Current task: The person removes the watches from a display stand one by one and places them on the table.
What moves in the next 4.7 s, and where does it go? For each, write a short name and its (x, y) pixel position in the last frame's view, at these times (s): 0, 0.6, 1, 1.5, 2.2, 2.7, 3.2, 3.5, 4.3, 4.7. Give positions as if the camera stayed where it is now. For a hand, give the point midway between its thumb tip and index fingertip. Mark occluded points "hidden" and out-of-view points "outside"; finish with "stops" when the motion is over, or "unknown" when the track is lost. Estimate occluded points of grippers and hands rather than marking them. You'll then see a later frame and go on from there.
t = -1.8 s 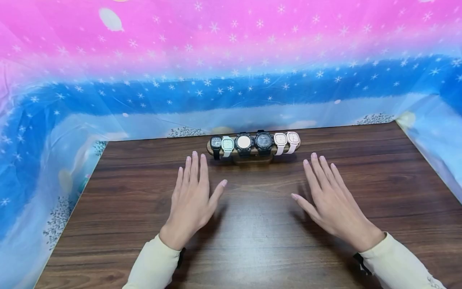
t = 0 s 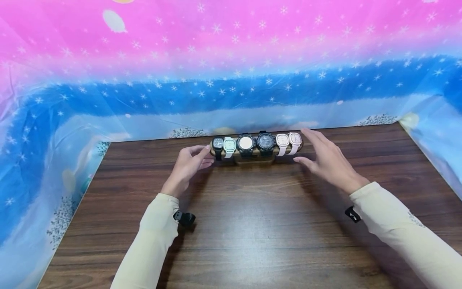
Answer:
pale pink square watch: (295, 140) (295, 140) (295, 141) (295, 141) (303, 142) (312, 144) (316, 154) (312, 163) (275, 182) (255, 186)
right hand: (290, 144) (284, 142) (282, 142) (282, 143) (290, 142) (299, 143) (306, 152) (302, 160) (269, 179) (249, 183)

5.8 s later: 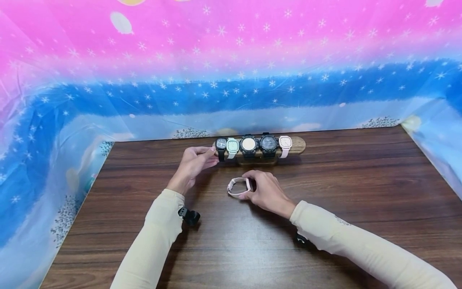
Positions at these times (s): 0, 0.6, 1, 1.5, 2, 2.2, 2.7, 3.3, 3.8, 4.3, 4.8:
right hand: (236, 185) (236, 186) (245, 183) (270, 178) (294, 167) (300, 159) (293, 146) (276, 146) (274, 145) (274, 145) (281, 145)

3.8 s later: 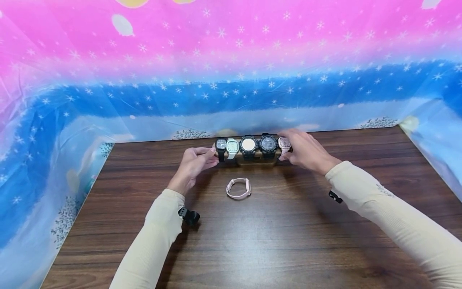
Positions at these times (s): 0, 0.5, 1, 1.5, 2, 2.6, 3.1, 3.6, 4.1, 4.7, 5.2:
pale pink square watch: (284, 145) (285, 146) (291, 145) (300, 144) (303, 144) (310, 145) (314, 151) (307, 164) (291, 176) (277, 182) (271, 184)
right hand: (274, 145) (274, 145) (280, 145) (289, 144) (290, 146) (299, 146) (303, 150) (299, 162) (283, 173) (270, 179) (267, 180)

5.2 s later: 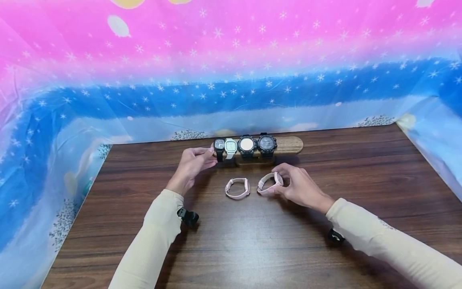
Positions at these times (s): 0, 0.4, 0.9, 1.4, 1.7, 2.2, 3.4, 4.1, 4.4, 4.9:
right hand: (266, 180) (263, 182) (261, 183) (262, 183) (268, 179) (284, 171) (280, 142) (258, 146) stops

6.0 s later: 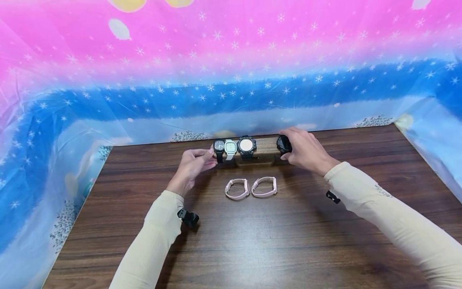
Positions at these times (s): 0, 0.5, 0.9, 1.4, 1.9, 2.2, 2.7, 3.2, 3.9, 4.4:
large black watch with dark dial: (284, 144) (291, 144) (297, 143) (307, 144) (314, 149) (313, 157) (304, 169) (297, 176) (292, 181) (290, 181)
right hand: (275, 145) (281, 145) (286, 144) (294, 144) (301, 149) (301, 156) (294, 167) (290, 173) (287, 179) (288, 180)

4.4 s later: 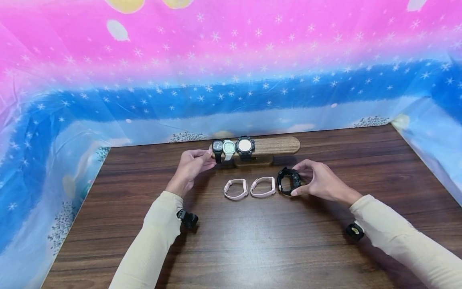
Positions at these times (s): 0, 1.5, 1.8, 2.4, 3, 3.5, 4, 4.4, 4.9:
right hand: (286, 180) (293, 157) (293, 148) (288, 142) stops

